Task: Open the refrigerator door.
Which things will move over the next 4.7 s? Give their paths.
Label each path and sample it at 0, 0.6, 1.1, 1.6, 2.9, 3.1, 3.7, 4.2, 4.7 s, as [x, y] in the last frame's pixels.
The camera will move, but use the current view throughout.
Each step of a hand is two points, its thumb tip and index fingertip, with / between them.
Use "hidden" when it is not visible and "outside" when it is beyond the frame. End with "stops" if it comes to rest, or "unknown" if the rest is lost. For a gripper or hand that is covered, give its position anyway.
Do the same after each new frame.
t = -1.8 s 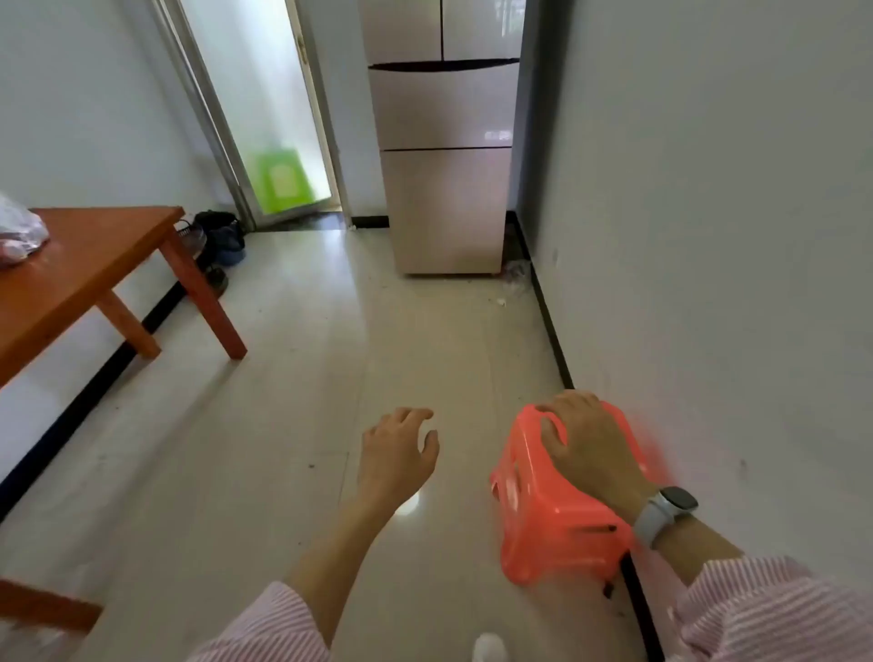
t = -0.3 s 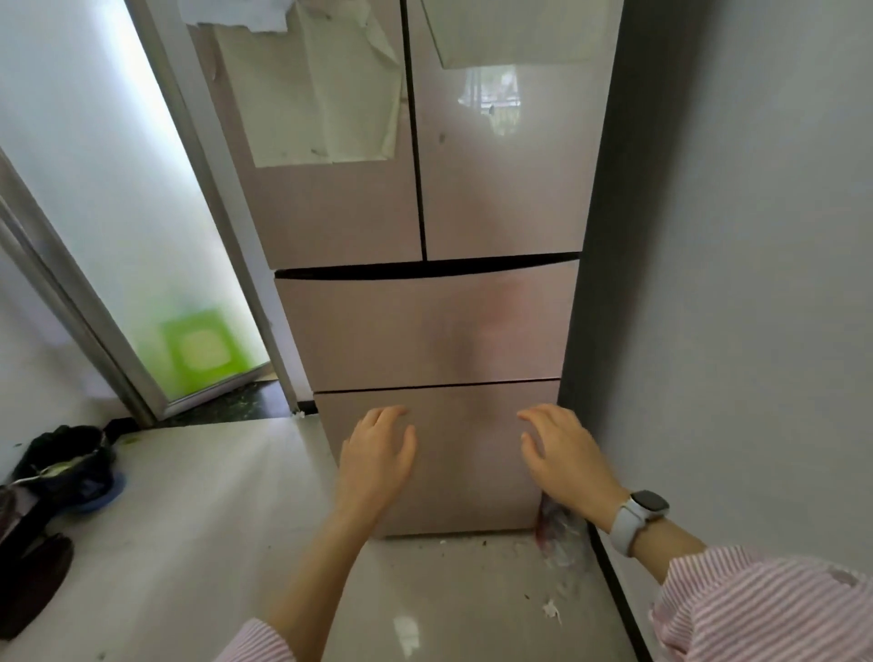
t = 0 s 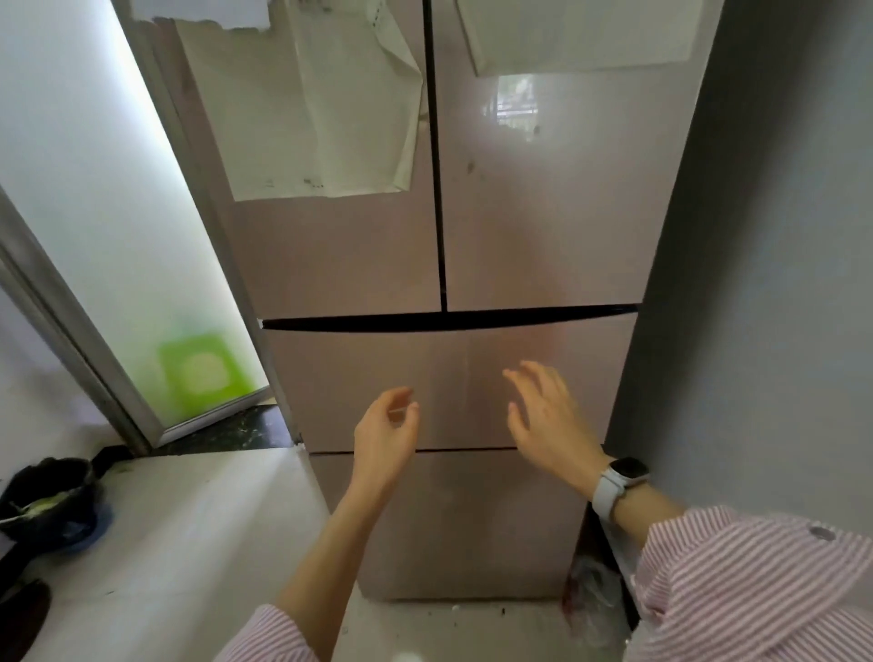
left upper refrigerator door: [316, 137] [322, 142] [311, 136] [291, 136] [98, 81] [66, 72] [83, 129] stops
right upper refrigerator door: [559, 130] [559, 130] [559, 130] [559, 130] [559, 130] [559, 130] [580, 29] [591, 27] [661, 49]
left hand: [412, 404]/[412, 389] [427, 284]/[394, 311] [425, 291]/[408, 311] [393, 322]/[383, 329] [133, 381]/[61, 327] [87, 371]/[17, 325] [311, 189]/[299, 154] [435, 199]/[414, 142] [635, 198]/[595, 94]
right hand: [511, 400]/[508, 366] [470, 308]/[468, 253] [493, 311]/[473, 252] [479, 307]/[472, 259] [258, 328]/[214, 292] [222, 334]/[161, 298] [457, 178]/[454, 148] [462, 160]/[457, 147] [682, 165]/[659, 125]

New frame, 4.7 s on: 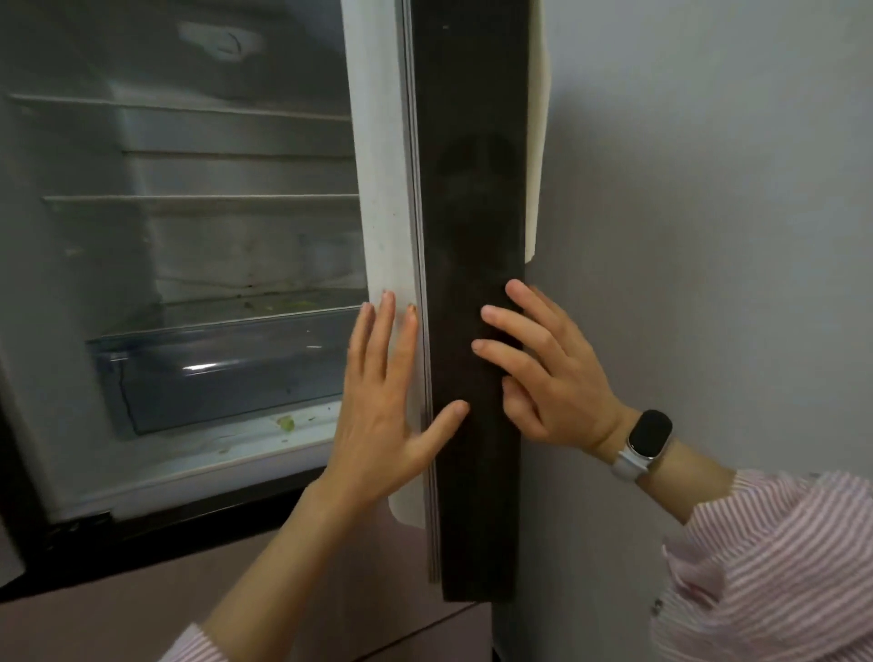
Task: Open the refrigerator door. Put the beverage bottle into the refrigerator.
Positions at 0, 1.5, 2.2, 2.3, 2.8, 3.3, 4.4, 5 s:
right upper refrigerator door: [457, 259] [492, 367] hidden hidden hidden hidden hidden hidden
left hand: [467, 392]/[411, 300] outside unknown
right hand: [499, 362]/[471, 328] outside unknown

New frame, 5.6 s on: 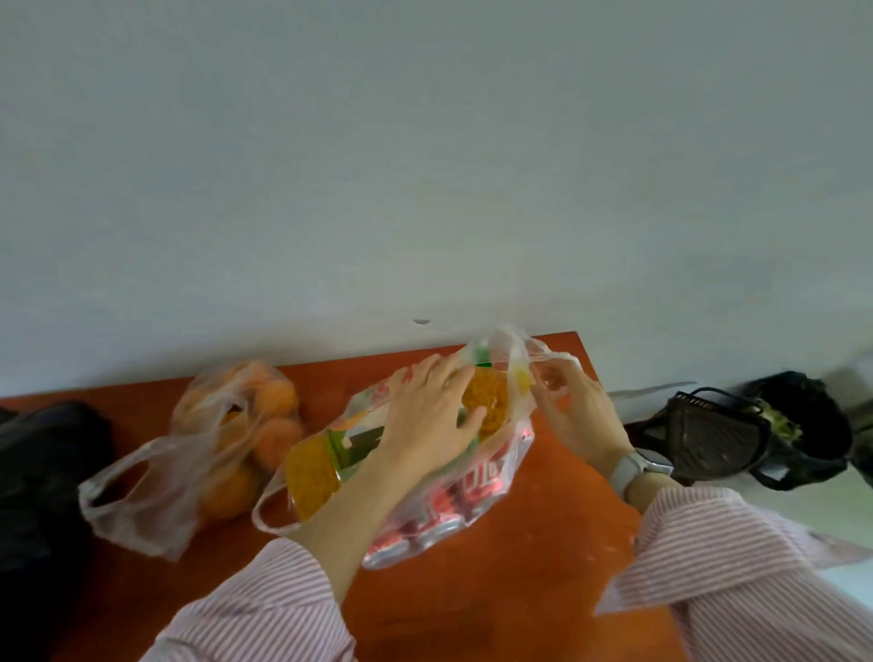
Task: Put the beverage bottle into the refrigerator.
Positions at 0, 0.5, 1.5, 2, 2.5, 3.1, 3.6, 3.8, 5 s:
large yellow juice bottle: [396, 437] [396, 440] [394, 445] [393, 448] [397, 436] [388, 436] [318, 465] [329, 571] hidden
clear plastic drinks bag with green and red print: [430, 450] [441, 439] [437, 446] [445, 440] [455, 445] [477, 458] [477, 458] [477, 458] hidden
left hand: [486, 401]/[476, 359] [500, 398]/[485, 360] [497, 407]/[479, 373] [500, 409]/[479, 375] [488, 427]/[450, 346] [462, 437]/[414, 347] [308, 458]/[284, 408] [291, 599]/[294, 503] unknown
right hand: [528, 382]/[532, 359] [556, 378]/[548, 371] [530, 421]/[519, 412] [550, 418]/[538, 401] [553, 402]/[545, 389] [474, 373]/[499, 334] [351, 447]/[347, 372] [323, 596]/[358, 465] unknown

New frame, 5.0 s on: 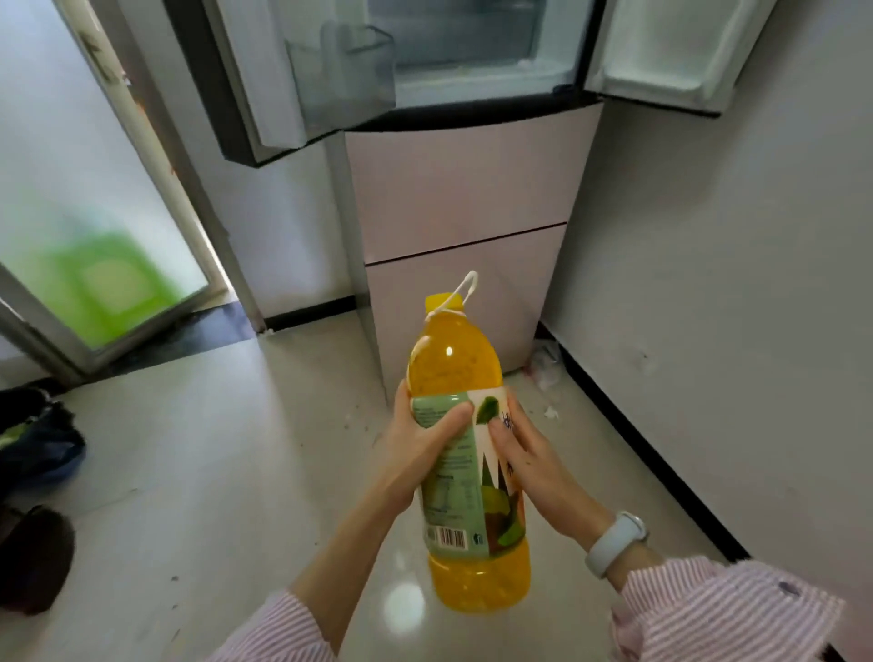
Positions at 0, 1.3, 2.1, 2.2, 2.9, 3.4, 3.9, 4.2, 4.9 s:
large yellow juice bottle: [464, 457] outside outside outside outside outside outside outside outside
left hand: [475, 409]/[441, 372] outside outside outside outside outside outside outside outside
right hand: [489, 418]/[486, 379] outside outside outside outside outside outside outside outside

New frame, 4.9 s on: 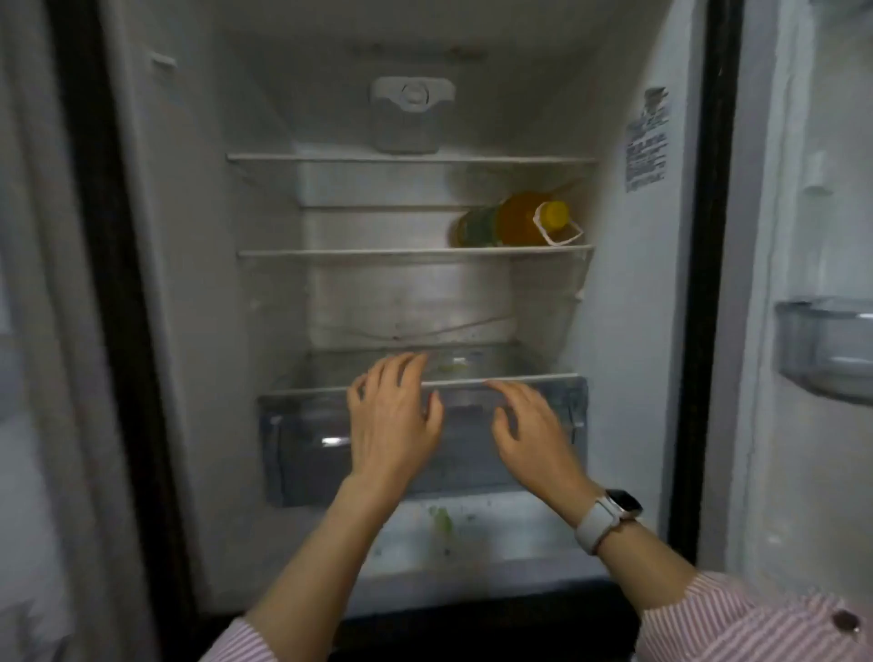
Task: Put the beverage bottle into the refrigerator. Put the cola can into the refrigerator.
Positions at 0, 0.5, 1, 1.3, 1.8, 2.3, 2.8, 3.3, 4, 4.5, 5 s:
right hand: [494, 408]/[484, 383] outside unknown

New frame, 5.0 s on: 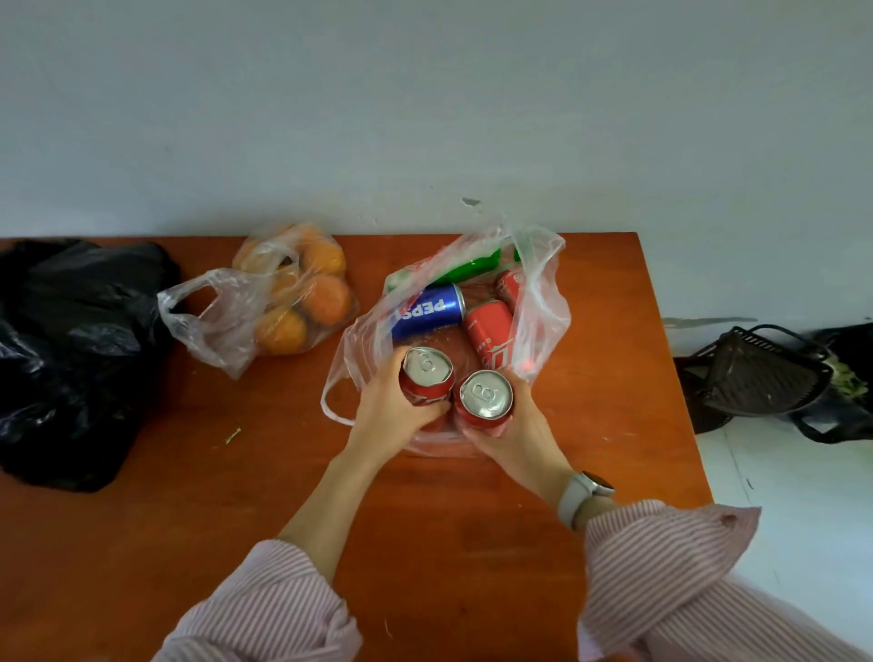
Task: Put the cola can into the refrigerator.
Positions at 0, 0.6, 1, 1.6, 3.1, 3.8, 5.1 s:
red cola can: [427, 384] [489, 573] outside hidden hidden hidden hidden
red cola can: [486, 405] [641, 619] outside hidden hidden hidden hidden
left hand: [455, 403]/[426, 347] [530, 575]/[505, 496] outside unknown
right hand: [455, 423]/[485, 372] [585, 632]/[678, 575] outside unknown

